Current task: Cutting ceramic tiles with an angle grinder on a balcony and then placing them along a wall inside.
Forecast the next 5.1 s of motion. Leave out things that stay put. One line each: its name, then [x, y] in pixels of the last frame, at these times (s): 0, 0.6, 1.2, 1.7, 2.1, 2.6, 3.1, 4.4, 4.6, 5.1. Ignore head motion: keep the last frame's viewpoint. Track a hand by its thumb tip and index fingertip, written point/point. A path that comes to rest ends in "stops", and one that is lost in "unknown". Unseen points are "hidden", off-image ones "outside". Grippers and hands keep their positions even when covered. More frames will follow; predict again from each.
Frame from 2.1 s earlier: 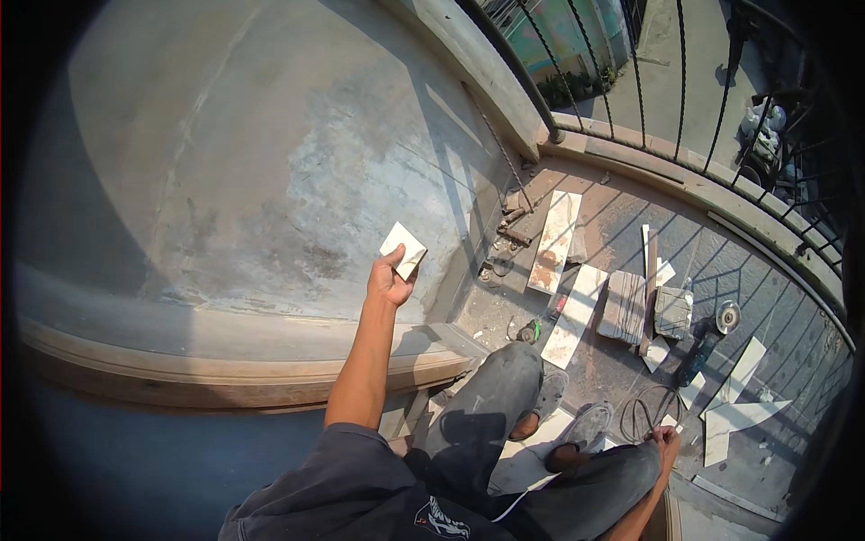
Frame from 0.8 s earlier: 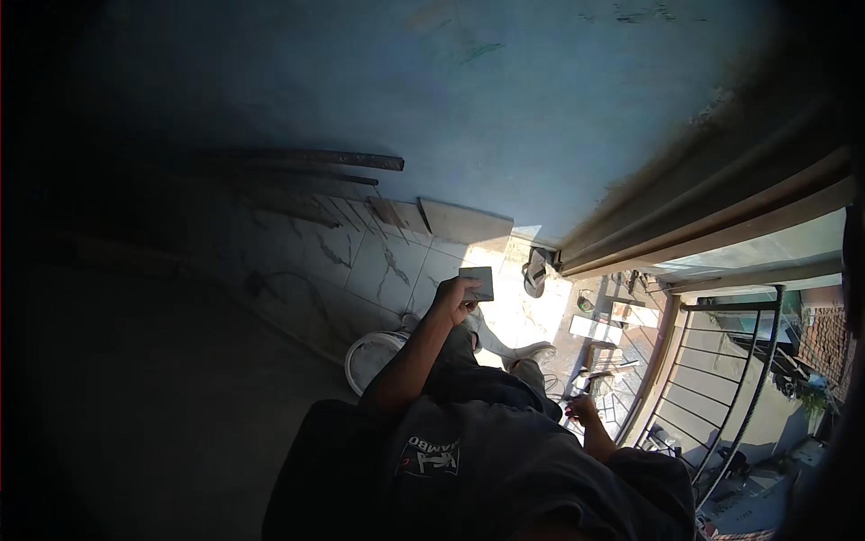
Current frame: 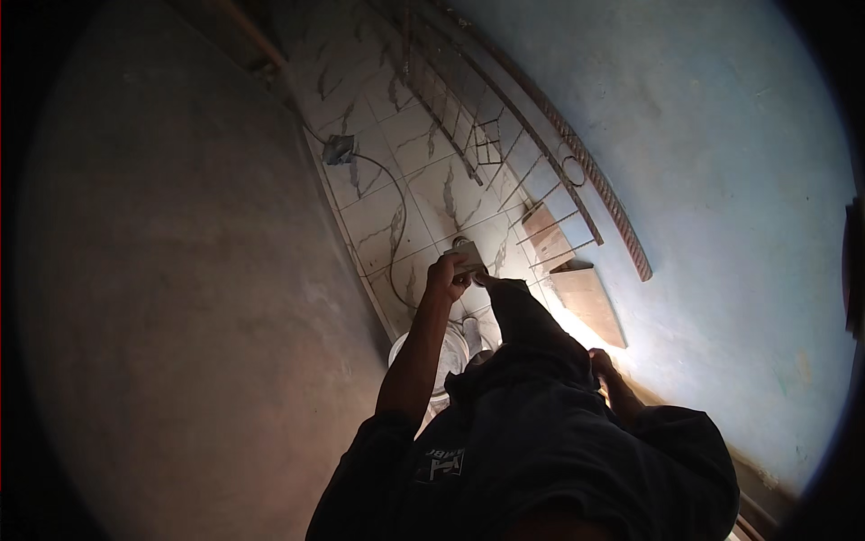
small square white tile piece: [466, 258] [330, 196] [265, 51] [275, 11] outside outside outside [168, 96] [185, 114] hidden
left hand: [471, 251]/[467, 250] [335, 191]/[335, 193] [273, 44]/[271, 49] [280, 6]/[279, 12] outside outside outside/[243, 4] [168, 96]/[169, 97] [182, 116]/[184, 119] [194, 130]/[195, 134]
right hand: [585, 363]/[587, 362] [491, 174]/[492, 173] [422, 94]/[426, 94] [357, 9]/[357, 10] outside outside outside [169, 61]/[171, 61] [172, 66]/[174, 64] [181, 93]/[183, 93]

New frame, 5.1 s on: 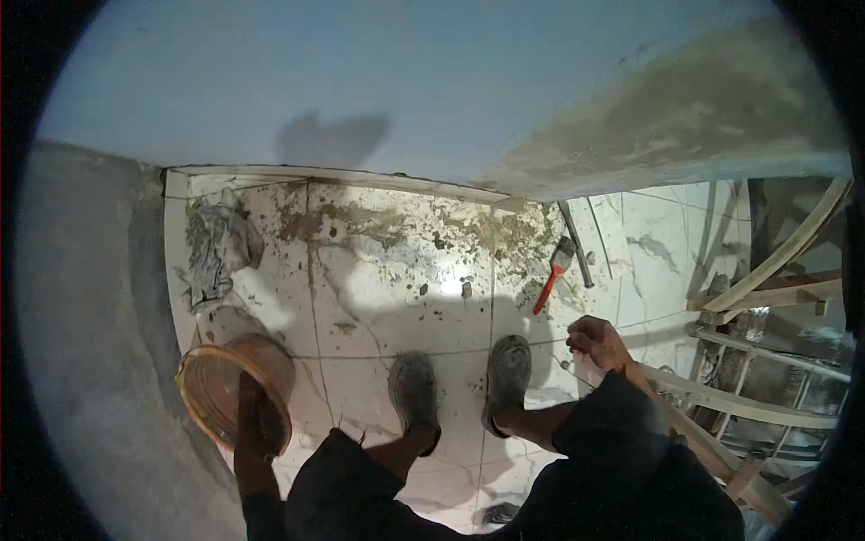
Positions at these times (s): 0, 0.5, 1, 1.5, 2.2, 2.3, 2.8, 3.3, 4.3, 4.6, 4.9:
small square white tile piece: hidden hidden hidden [499, 266] [515, 196] stops
long marble-patterned tile strip: [605, 237] [605, 237] [605, 237] [605, 237] [605, 237] [605, 237] [605, 237] [605, 237] [600, 208] [597, 211] [642, 174]
left hand: [257, 394]/[249, 382] [210, 409]/[199, 398] [170, 448]/[148, 429] [498, 276]/[499, 261] [523, 198]/[509, 198] [520, 195]/[507, 195] [513, 189]/[496, 191] stops
right hand: [572, 336]/[572, 335] [515, 315]/[514, 322] [485, 338]/[476, 320] [519, 278]/[513, 267] [533, 201]/[533, 192] [532, 200]/[533, 190] [529, 200]/[531, 190] [526, 202]/[525, 194] [603, 207]/[617, 202] [600, 217]/[609, 212] [642, 179]/[643, 168]

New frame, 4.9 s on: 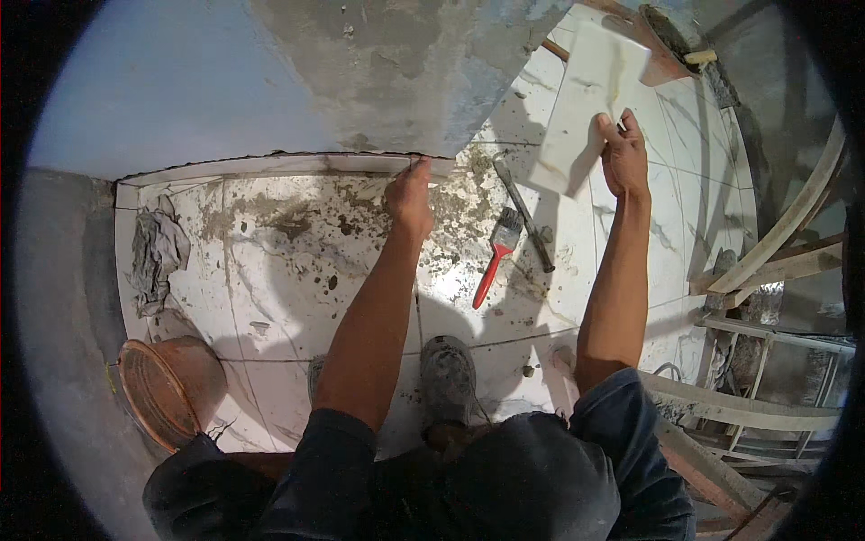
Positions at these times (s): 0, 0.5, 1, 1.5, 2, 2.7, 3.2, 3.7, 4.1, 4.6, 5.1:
long marble-patterned tile strip: [589, 108] [540, 108] [537, 109] [530, 109] [525, 113] [604, 190] [573, 129] [546, 96] [542, 104] stops
right hand: [596, 121]/[598, 108] [547, 129]/[550, 105] [540, 131]/[543, 109] [540, 134]/[539, 113] [536, 135]/[537, 113] [636, 170]/[619, 143] [582, 146]/[570, 127] [554, 112]/[543, 87] [535, 121]/[533, 103] stops

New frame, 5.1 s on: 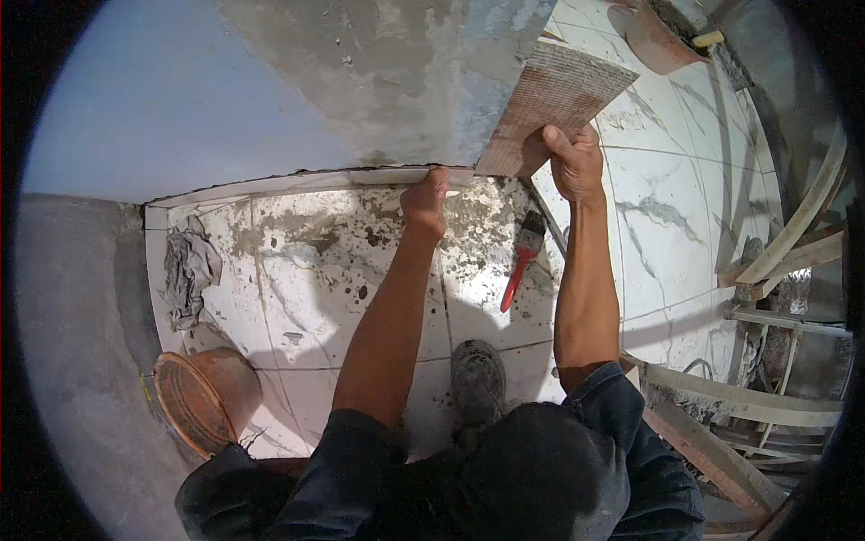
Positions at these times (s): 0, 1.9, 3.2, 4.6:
long marble-patterned tile strip: [547, 108] [550, 96] [595, 186] [595, 186]
left hand: [447, 179]/[439, 165] [443, 170]/[441, 174] [425, 175]/[433, 173] [447, 175]/[448, 172]
right hand: [549, 129]/[545, 109] [560, 112]/[558, 95] [525, 157]/[523, 153] [470, 183]/[474, 174]

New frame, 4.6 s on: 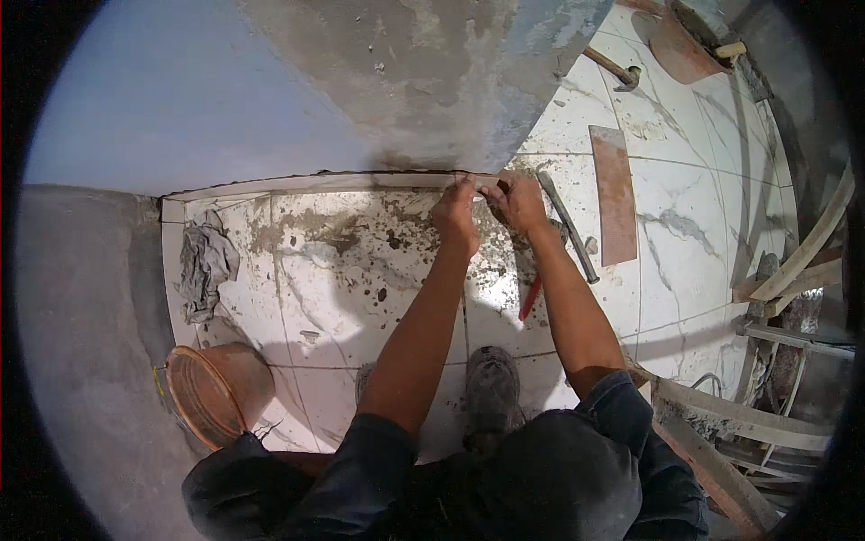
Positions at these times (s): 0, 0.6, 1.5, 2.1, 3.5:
small square white tile piece: [482, 183] [480, 181] [469, 180] [458, 178] [455, 178]
long marble-patterned tile strip: [615, 193] [615, 193] [615, 193] [615, 193] [506, 249]
left hand: [466, 179]/[467, 177] [472, 223]/[471, 216] [463, 208]/[453, 178] [448, 204]/[451, 171] [436, 188]/[445, 172]
right hand: [489, 188]/[493, 179] [490, 187]/[493, 178] [482, 185]/[488, 178] [542, 174]/[548, 160] [498, 253]/[500, 250]

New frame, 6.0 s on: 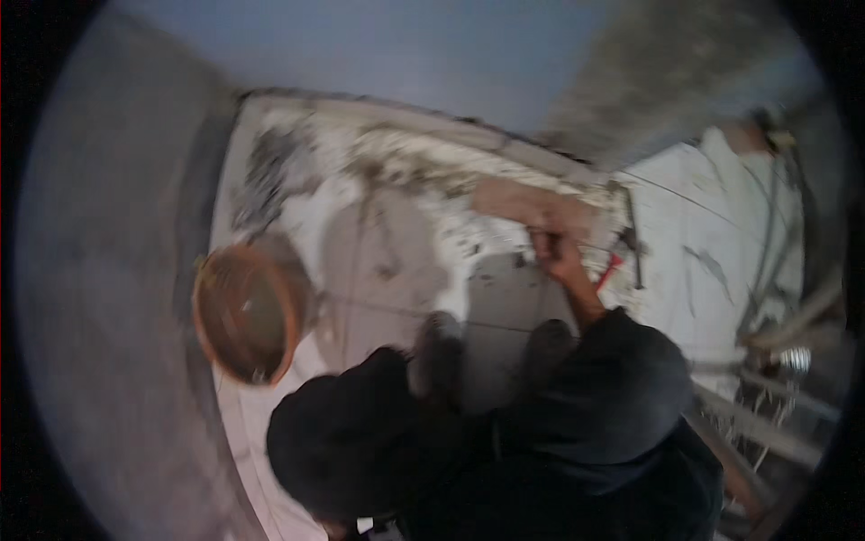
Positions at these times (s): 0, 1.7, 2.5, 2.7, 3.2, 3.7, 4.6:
right hand: [553, 215]/[547, 221] [597, 405]/[595, 379] outside outside outside outside [160, 524]/[163, 520]

